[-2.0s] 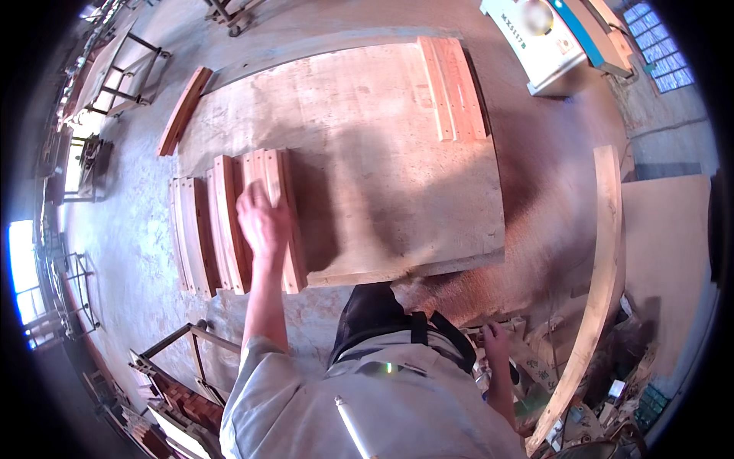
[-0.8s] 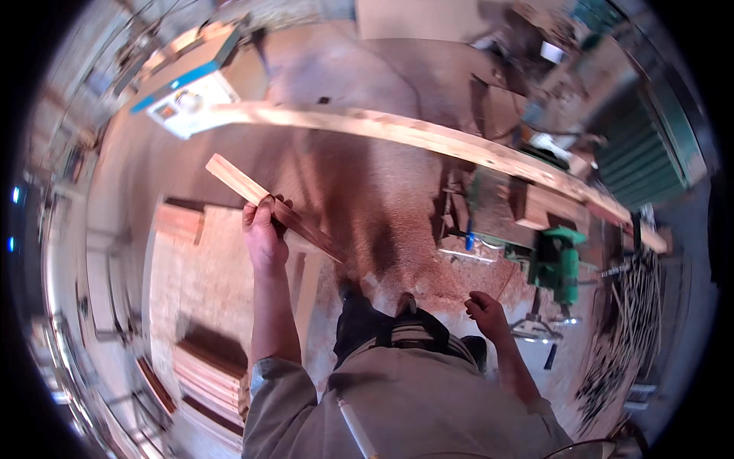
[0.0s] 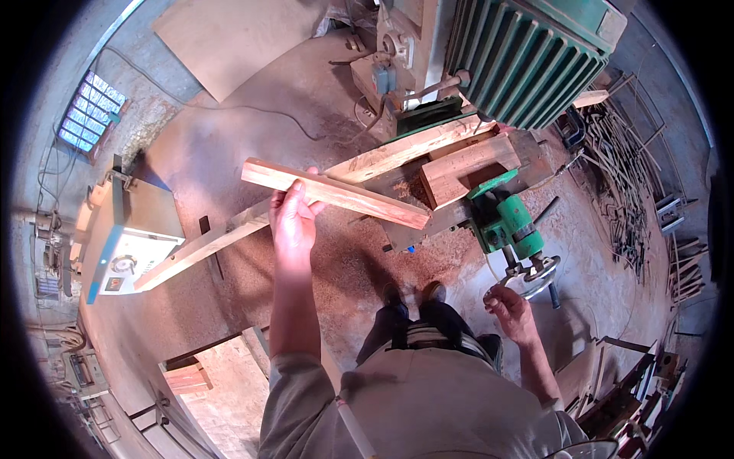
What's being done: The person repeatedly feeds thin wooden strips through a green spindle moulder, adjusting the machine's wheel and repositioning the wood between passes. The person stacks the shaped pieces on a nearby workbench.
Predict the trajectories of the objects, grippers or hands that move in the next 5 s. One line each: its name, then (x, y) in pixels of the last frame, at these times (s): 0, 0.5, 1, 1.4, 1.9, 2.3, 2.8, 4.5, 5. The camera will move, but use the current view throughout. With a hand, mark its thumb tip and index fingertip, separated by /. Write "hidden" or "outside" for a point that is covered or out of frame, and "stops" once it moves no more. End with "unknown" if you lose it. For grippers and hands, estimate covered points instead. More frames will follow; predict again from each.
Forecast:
short reddish wooden strip: (335, 193) (364, 172) (373, 165) (392, 160) (417, 151) (419, 150) (416, 154) (415, 152) (411, 150)
metal clamp lever rod: (545, 211) (545, 211) (545, 211) (545, 211) (545, 211) (545, 211) (537, 214) (484, 237) (484, 237)
left hand: (298, 183)/(296, 172) (303, 172)/(318, 170) (326, 179)/(330, 174) (355, 173)/(361, 173) (361, 174)/(364, 174) (371, 171)/(372, 172) (378, 169)/(374, 171) (373, 169)/(377, 175) (370, 169)/(370, 174)
right hand: (492, 301)/(491, 292) (509, 297)/(505, 282) (547, 292)/(541, 277) (554, 286)/(547, 271) (572, 259)/(564, 249) (563, 200)/(561, 193) (558, 197)/(547, 199) unknown

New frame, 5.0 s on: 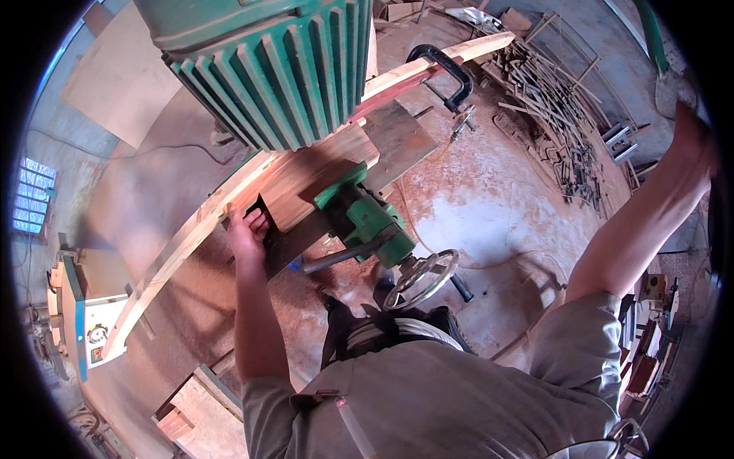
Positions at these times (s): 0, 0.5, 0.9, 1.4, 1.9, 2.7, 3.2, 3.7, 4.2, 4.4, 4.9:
short reddish wooden strip: (272, 170) (271, 170) (274, 170) (274, 171) (278, 163) (266, 175) (155, 259) (232, 251) (226, 231) (231, 213) (231, 209)
long green feed lever with white handle: hidden (645, 106) (612, 133) (553, 168) hidden hidden hidden hidden hidden hidden hidden
left hand: (232, 206)/(241, 206) (231, 206)/(241, 207) (230, 205)/(241, 206) (228, 207)/(241, 207) (239, 200)/(245, 199) (229, 216)/(236, 211) (117, 261)/(114, 260) (203, 318)/(221, 313) (179, 291)/(187, 277) (179, 271)/(186, 258) (179, 255)/(187, 247)

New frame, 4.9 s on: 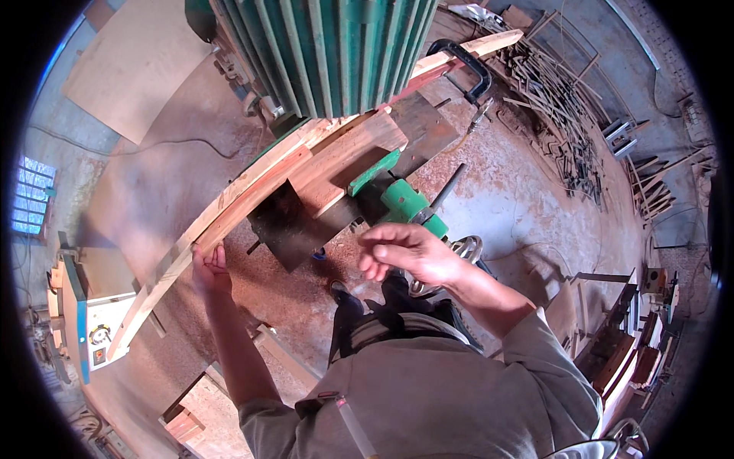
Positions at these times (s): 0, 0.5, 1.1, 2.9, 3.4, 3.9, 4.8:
short reddish wooden strip: (249, 197) (290, 165) (300, 158) (292, 163) stops
metal clamp lever rod: (447, 189) (447, 189) (444, 191) (368, 243) stops
left hand: (193, 246)/(201, 238) (241, 201)/(250, 202) (256, 189)/(262, 193) (245, 203)/(259, 198) (244, 201)/(259, 199) (244, 204)/(257, 200) (239, 206)/(254, 201)
right hand: (377, 248)/(359, 243) (495, 196)/(482, 192) (480, 153)/(461, 158) unknown

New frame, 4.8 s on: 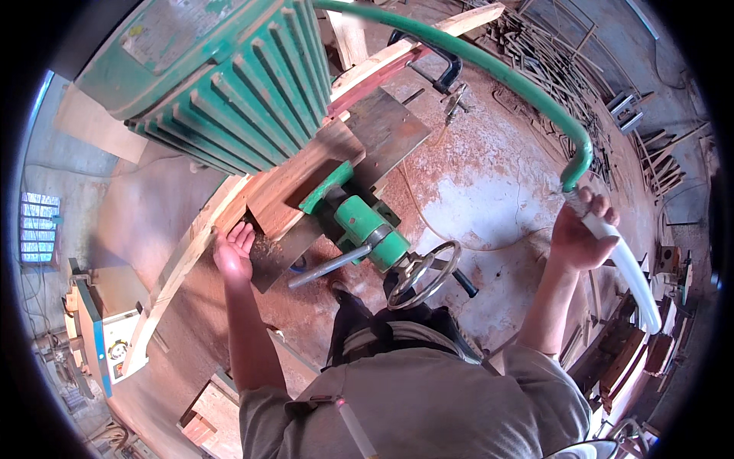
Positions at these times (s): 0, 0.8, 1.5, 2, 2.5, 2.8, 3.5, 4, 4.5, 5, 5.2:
short reddish wooden strip: (259, 184) (260, 173) (256, 182) (190, 284) (211, 382) (205, 399) (215, 440) (214, 439) stops
left hand: (215, 230)/(230, 223) (228, 214)/(239, 213) (227, 219)/(237, 213) (153, 330)/(152, 312) (190, 393)/(193, 378) (237, 382)/(236, 372) (220, 434)/(223, 433) (216, 430)/(222, 432) outside outside outside

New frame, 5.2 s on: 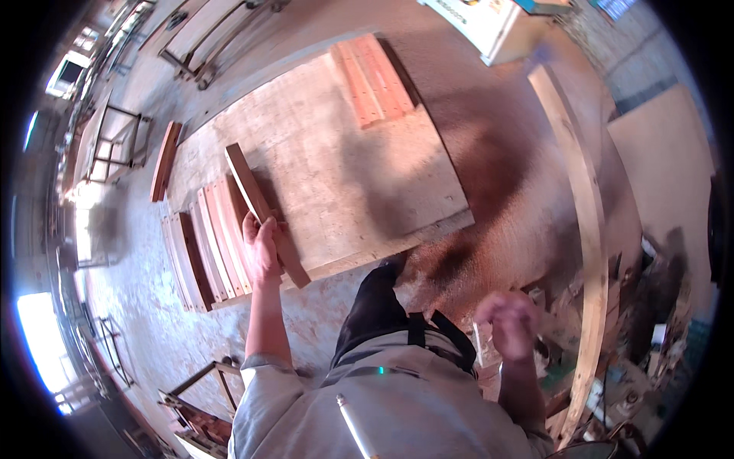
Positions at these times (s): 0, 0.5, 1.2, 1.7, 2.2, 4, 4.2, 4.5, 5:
short reddish wooden strip: (264, 217) (512, 290) (557, 374) (570, 364) (566, 382) stops
left hand: (268, 218)/(266, 211) (511, 281)/(519, 282) (576, 335)/(573, 342) (586, 329)/(583, 330) (578, 365)/(573, 356) stops
right hand: (497, 320)/(497, 300) (508, 362)/(520, 346) (539, 453)/(544, 451) outside outside unknown

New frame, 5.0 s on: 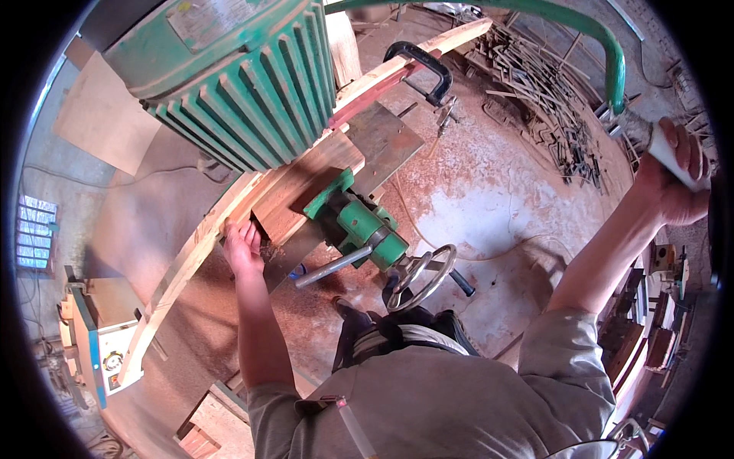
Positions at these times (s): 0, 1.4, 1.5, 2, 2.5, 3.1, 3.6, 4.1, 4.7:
short reddish wooden strip: (264, 186) (272, 174) (254, 190) (267, 187) (238, 220) (195, 282) (233, 249) (234, 216) (263, 189)
metal clamp lever rod: (330, 267) (330, 267) (330, 267) (391, 221) (407, 201) stops
left hand: (228, 220)/(236, 222) (236, 211)/(244, 211) (225, 230)/(232, 230) (236, 223)/(244, 223) (193, 270)/(198, 264) (163, 336)/(142, 320) (199, 319)/(205, 309) (182, 269)/(188, 260) (217, 236)/(222, 230)

